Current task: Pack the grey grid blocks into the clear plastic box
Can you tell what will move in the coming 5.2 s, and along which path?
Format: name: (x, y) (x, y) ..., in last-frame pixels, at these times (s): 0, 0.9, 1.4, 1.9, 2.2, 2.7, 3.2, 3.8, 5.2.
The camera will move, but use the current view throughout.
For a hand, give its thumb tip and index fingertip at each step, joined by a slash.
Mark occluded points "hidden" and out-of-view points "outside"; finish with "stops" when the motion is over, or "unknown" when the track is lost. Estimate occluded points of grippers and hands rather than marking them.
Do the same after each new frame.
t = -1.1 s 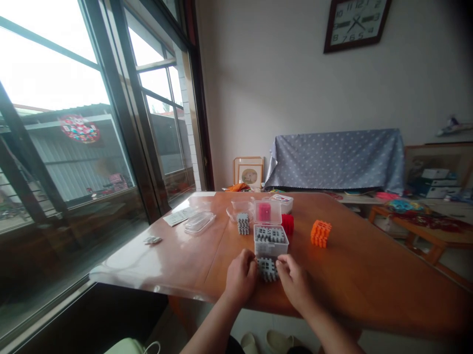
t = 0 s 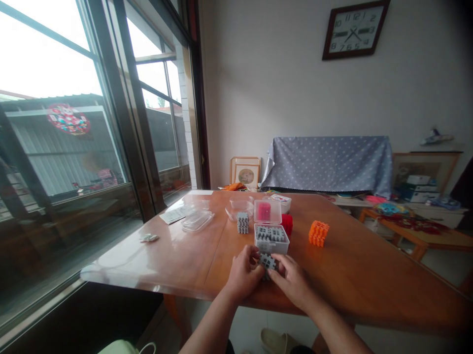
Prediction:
grey grid block: (268, 261) (264, 259) (274, 232) (264, 232) (261, 235) (261, 234) (261, 235) (262, 236) hidden
left hand: (262, 268)/(260, 255) (257, 259)/(250, 247) (256, 257)/(254, 256) (256, 258)/(257, 259) (257, 258)/(257, 258) (256, 258)/(256, 258) (255, 258)/(256, 253) (255, 259)/(256, 252) (265, 277)/(268, 264)
right hand: (273, 271)/(271, 259) (271, 262)/(267, 254) (284, 230)/(281, 229) (271, 230)/(267, 228) (267, 233)/(263, 233) (268, 233)/(265, 235) (267, 236)/(264, 239) (269, 234)/(268, 239) (271, 271)/(271, 261)

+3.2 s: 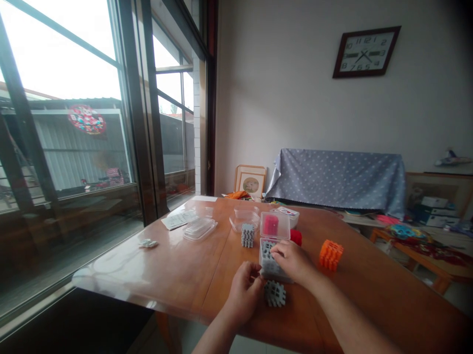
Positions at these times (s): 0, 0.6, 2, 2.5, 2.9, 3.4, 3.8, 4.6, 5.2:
grey grid block: (275, 292) (275, 292) (275, 287) (277, 289) (293, 264) (287, 252) (285, 253) (284, 251) hidden
left hand: (261, 279)/(262, 273) (261, 279)/(263, 271) (273, 303)/(276, 287) (269, 304)/(273, 281) (268, 304)/(273, 285) (266, 304)/(273, 286) (266, 304)/(273, 285) (271, 306)/(273, 285) (270, 304)/(273, 278)
right hand: (275, 253)/(272, 256) (278, 251)/(276, 256) (279, 295)/(278, 282) (284, 287)/(284, 287) (302, 264)/(298, 261) (297, 254)/(292, 253) (296, 257)/(291, 259) (294, 253)/(292, 258) (291, 278)/(285, 276)

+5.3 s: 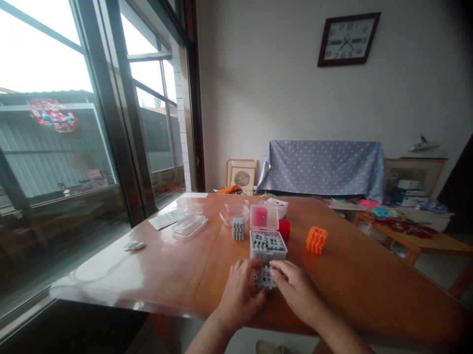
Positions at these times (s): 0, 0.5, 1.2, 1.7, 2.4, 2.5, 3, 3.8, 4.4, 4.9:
grey grid block: (264, 276) (272, 263) (275, 241) (272, 244) (275, 248) (275, 250) (272, 255) stops
left hand: (259, 293)/(261, 268) (263, 291)/(255, 256) (261, 284)/(254, 256) (261, 284)/(257, 258) (262, 284)/(259, 262) (262, 284)/(259, 263) (261, 283)/(261, 266) (262, 283)/(262, 269) stops
right hand: (274, 270)/(268, 266) (278, 261)/(275, 261) (285, 239)/(281, 239) (282, 245)/(280, 250) (274, 253)/(278, 252) (275, 258)/(279, 253) (281, 268)/(282, 261) (281, 264)/(280, 259) (280, 261)/(280, 256) (279, 262)/(277, 255)

